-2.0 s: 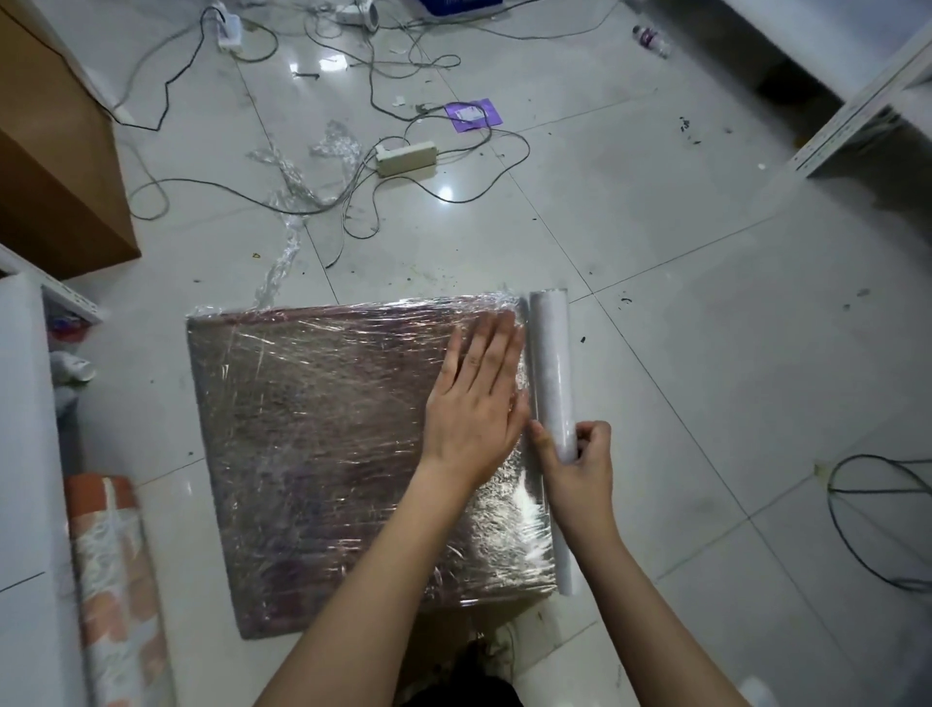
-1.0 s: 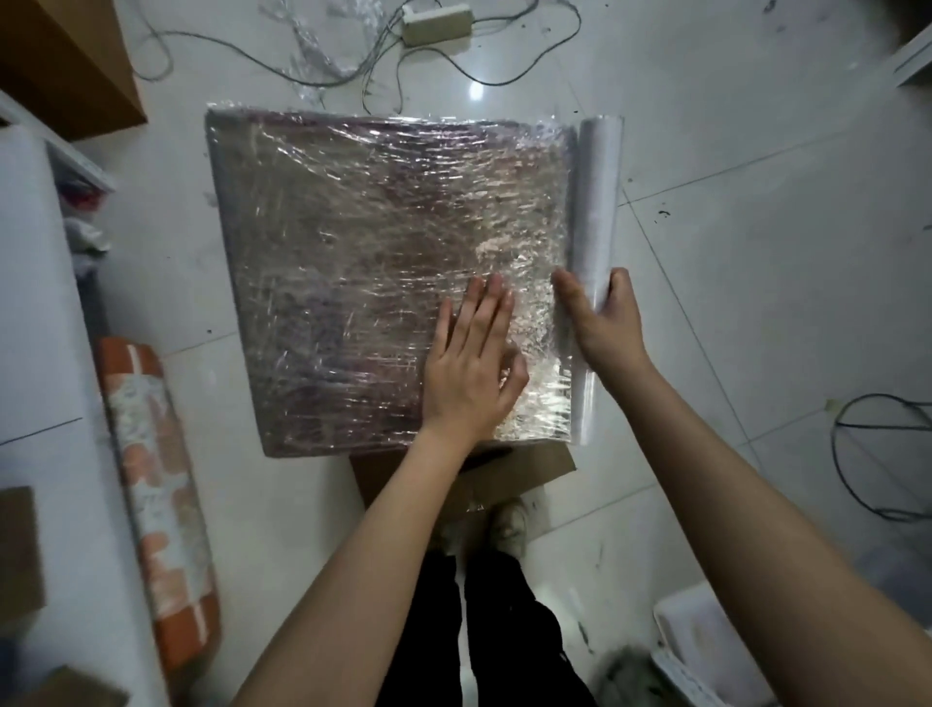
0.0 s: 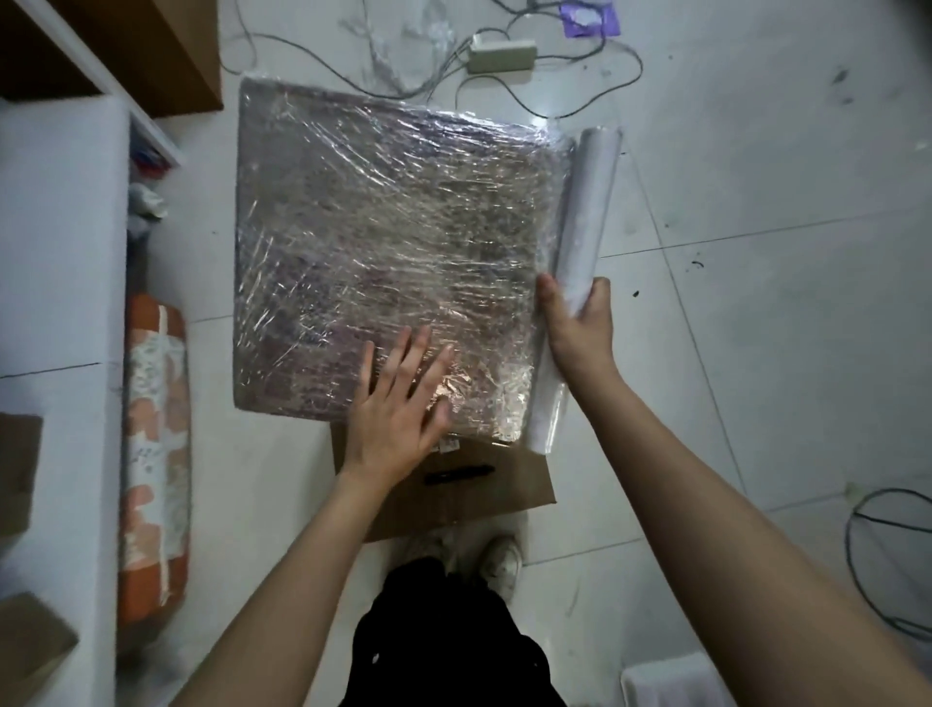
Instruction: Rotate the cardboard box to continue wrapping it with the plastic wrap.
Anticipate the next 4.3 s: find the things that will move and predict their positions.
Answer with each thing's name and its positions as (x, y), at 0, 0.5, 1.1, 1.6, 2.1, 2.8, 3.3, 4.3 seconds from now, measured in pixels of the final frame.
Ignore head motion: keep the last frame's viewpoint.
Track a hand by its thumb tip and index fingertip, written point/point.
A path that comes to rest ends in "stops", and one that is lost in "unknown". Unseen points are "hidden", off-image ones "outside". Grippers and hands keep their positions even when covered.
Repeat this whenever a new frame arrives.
printed cardboard box wrapped in film: (390, 262) (392, 269) (378, 302) (374, 308) (381, 301) (380, 305) (375, 311) (396, 225)
roll of plastic wrap: (572, 292) (575, 290) (566, 322) (573, 326) (580, 325) (586, 334) (584, 343) (570, 275)
left hand: (448, 393)/(447, 339) (458, 395)/(451, 337) (509, 428)/(522, 367) (512, 427)/(520, 374) (549, 323)/(542, 253) (560, 241)/(531, 154) (566, 165)/(521, 183) (538, 131)/(493, 177)
right hand: (538, 273)/(565, 287) (546, 270)/(569, 283) (564, 292)/(553, 323) (564, 290)/(558, 311) (583, 287)/(569, 309) (561, 305)/(566, 303) (557, 318)/(561, 321) (568, 255)/(554, 280)

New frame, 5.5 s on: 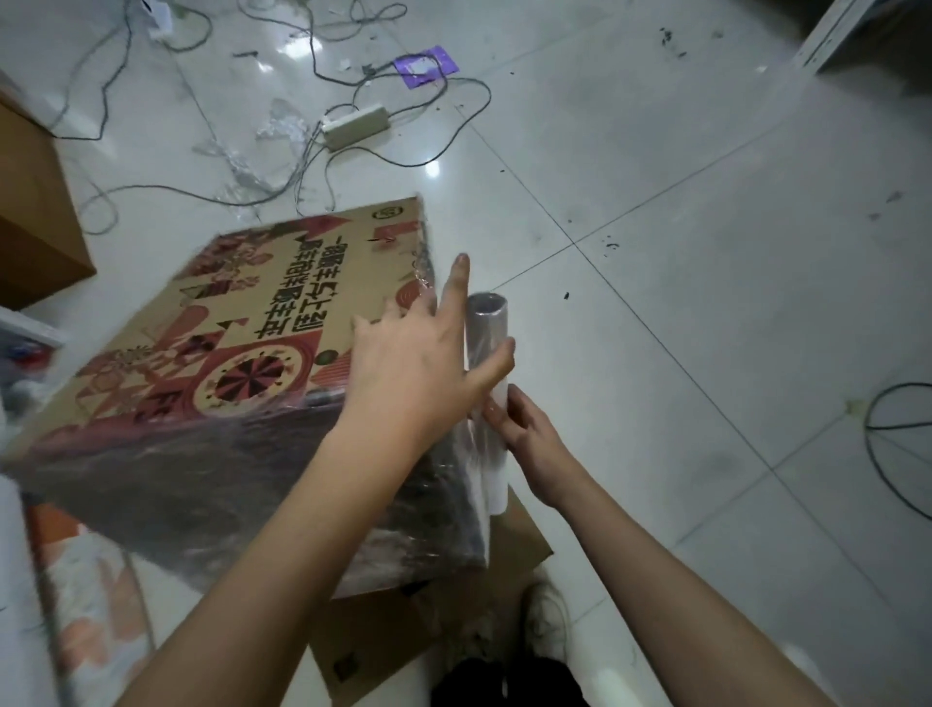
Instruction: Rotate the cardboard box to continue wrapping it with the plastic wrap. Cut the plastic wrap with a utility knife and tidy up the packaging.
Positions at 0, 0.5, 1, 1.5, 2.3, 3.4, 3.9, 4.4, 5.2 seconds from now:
printed cardboard box wrapped in film: (277, 401) (252, 382) (232, 386) (274, 396) (293, 380) (296, 384) (290, 383) stops
roll of plastic wrap: (491, 401) (458, 374) (431, 396) (469, 421) (507, 402) stops
black utility knife: (428, 558) (428, 558) (428, 558) (428, 558) (428, 558) (429, 550) (502, 515) (538, 474) (568, 451)
left hand: (510, 333)/(456, 245) (460, 336)/(420, 283) (427, 399)/(388, 359) (464, 450)/(442, 411) (525, 391)/(504, 398) (519, 386)/(498, 399) (522, 382)/(504, 392) (522, 383)/(509, 390) (501, 372)/(499, 400)
right hand: (481, 398)/(472, 391) (449, 387)/(445, 380) (425, 418)/(428, 399) (467, 442)/(467, 412) (494, 431)/(492, 408) (438, 542)/(435, 555) (500, 516)/(499, 519) (546, 470)/(534, 450) (573, 484)/(561, 473)

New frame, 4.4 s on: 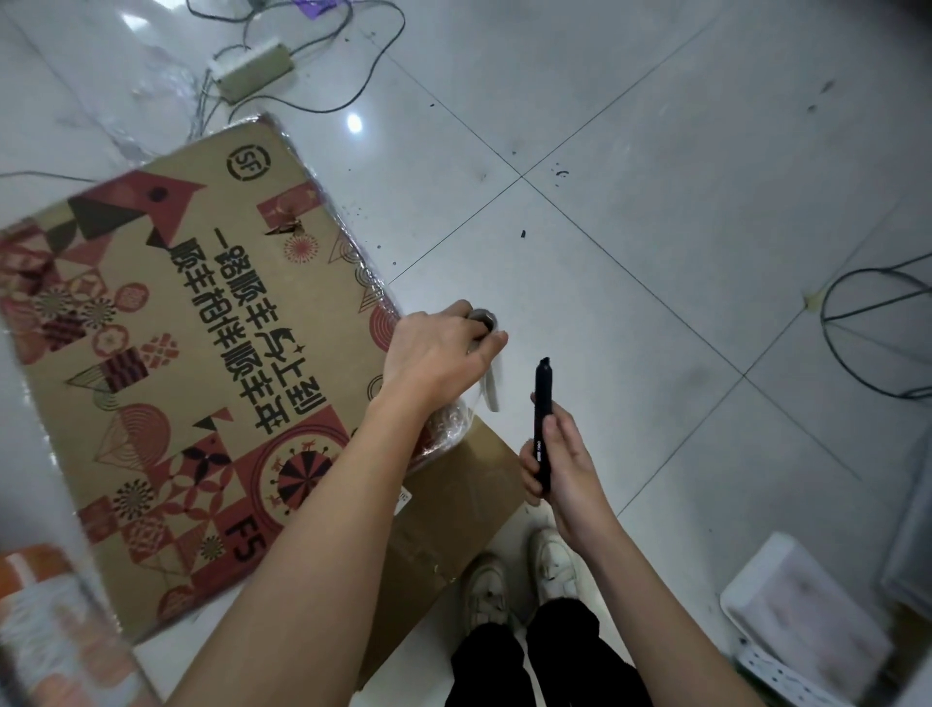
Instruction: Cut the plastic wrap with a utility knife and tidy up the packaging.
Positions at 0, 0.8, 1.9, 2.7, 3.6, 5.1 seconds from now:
printed cardboard box wrapped in film: (211, 372) (212, 366) (217, 368) (223, 365) stops
black utility knife: (543, 420) (577, 386) (541, 398) (555, 392) (542, 387) (535, 389)
left hand: (502, 322)/(486, 334) (477, 312)/(479, 345) (507, 325)/(490, 333) stops
right hand: (542, 414)/(525, 396) (576, 424)/(561, 415) (533, 411)/(556, 415) (555, 407)/(583, 411) (534, 395)/(558, 394) (534, 402)/(555, 403)

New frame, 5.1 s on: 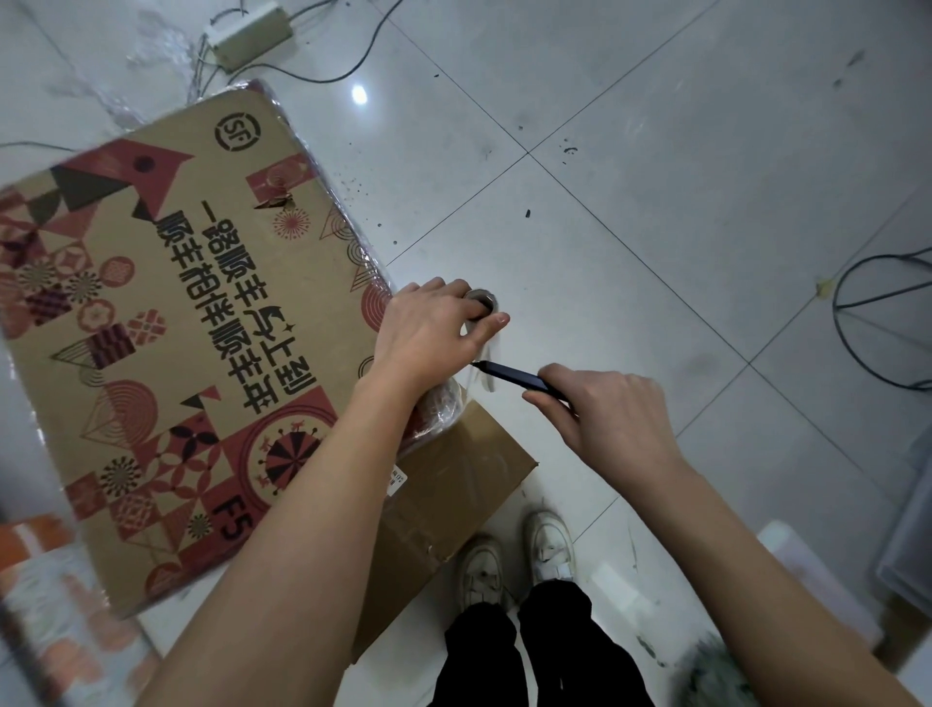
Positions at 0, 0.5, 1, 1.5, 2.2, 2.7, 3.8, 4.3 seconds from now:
black utility knife: (521, 379) (519, 383) (512, 381) (531, 392) (517, 377) (514, 384) (537, 430) (516, 451)
right hand: (526, 390)/(548, 391) (521, 394)/(544, 396) (520, 388)/(539, 389) (539, 411)/(559, 412) (522, 401)/(540, 402) (520, 411)/(536, 408) (537, 445)/(541, 465) (518, 462)/(506, 467)

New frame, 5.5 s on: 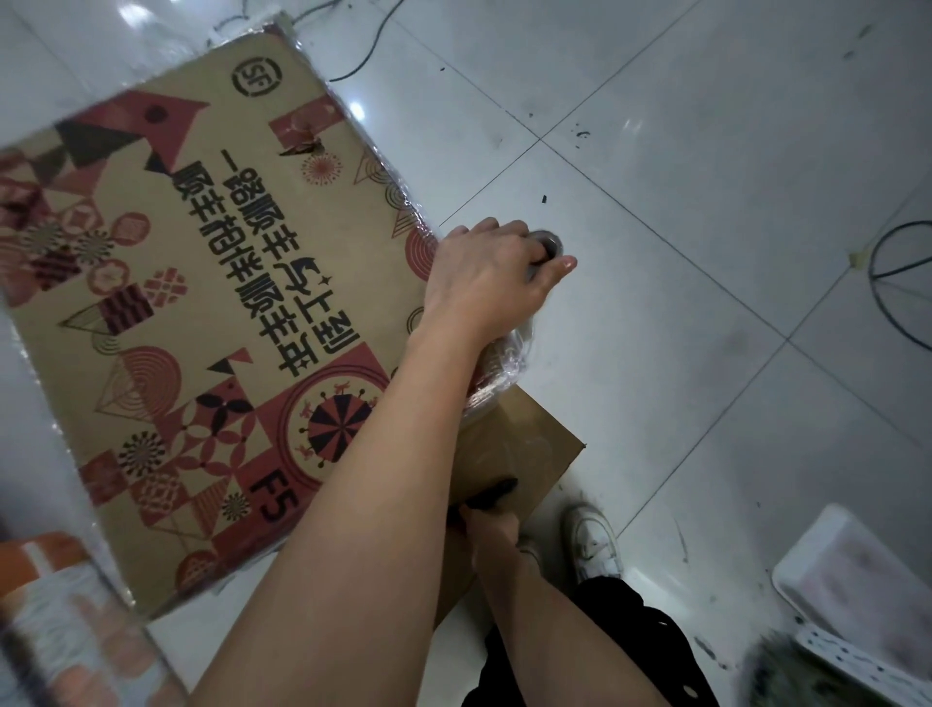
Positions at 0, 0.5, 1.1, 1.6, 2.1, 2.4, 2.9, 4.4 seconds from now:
printed cardboard box wrapped in film: (240, 306) (238, 298) (239, 305) (223, 290) (232, 300) (180, 284) outside (31, 240)
roll of plastic wrap: (539, 270) (543, 266) (543, 273) (551, 296) (555, 302) (539, 291) (533, 230) (532, 225)
left hand: (570, 246)/(543, 256) (570, 240)/(543, 250) (574, 249)/(550, 257) (565, 341)/(485, 236) (446, 408)/(437, 281) (422, 374)/(396, 248) (262, 173)/(263, 28) outside
right hand: (462, 511)/(470, 517) (529, 445)/(519, 459) (534, 312)/(529, 277) (549, 311)/(546, 270) (549, 313)/(548, 266) (533, 305)/(528, 255) (513, 222)/(494, 146) (534, 4)/(526, 119)

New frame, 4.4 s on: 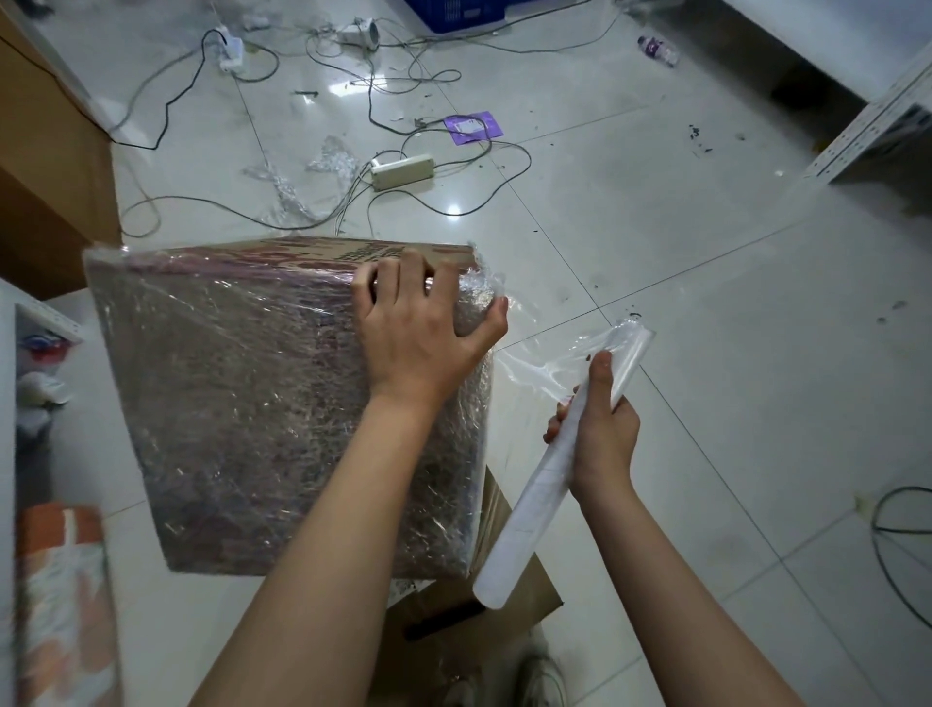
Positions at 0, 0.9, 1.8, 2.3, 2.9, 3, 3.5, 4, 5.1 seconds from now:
printed cardboard box wrapped in film: (299, 408) (304, 413) (308, 410) (304, 399) (304, 404) (300, 403) (311, 410) (315, 404) (319, 398)
roll of plastic wrap: (562, 464) (569, 483) (586, 502) (564, 494) (577, 492) (575, 498) (611, 501) (620, 525) (618, 511)
left hand: (488, 288)/(436, 278) (490, 291)/(435, 282) (491, 286)/(439, 276) (487, 263)/(435, 257) (493, 275)/(441, 268) (491, 273)/(438, 266) (493, 269)/(441, 263) (492, 262)/(436, 253) (497, 257)/(437, 234)
right hand: (597, 351)/(577, 394) (630, 377)/(593, 395) (669, 416)/(624, 442) (602, 423)/(588, 423) (621, 425)/(600, 432) (621, 427)/(593, 437) (654, 433)/(605, 463) (666, 478)/(632, 478) (639, 477)/(601, 493)

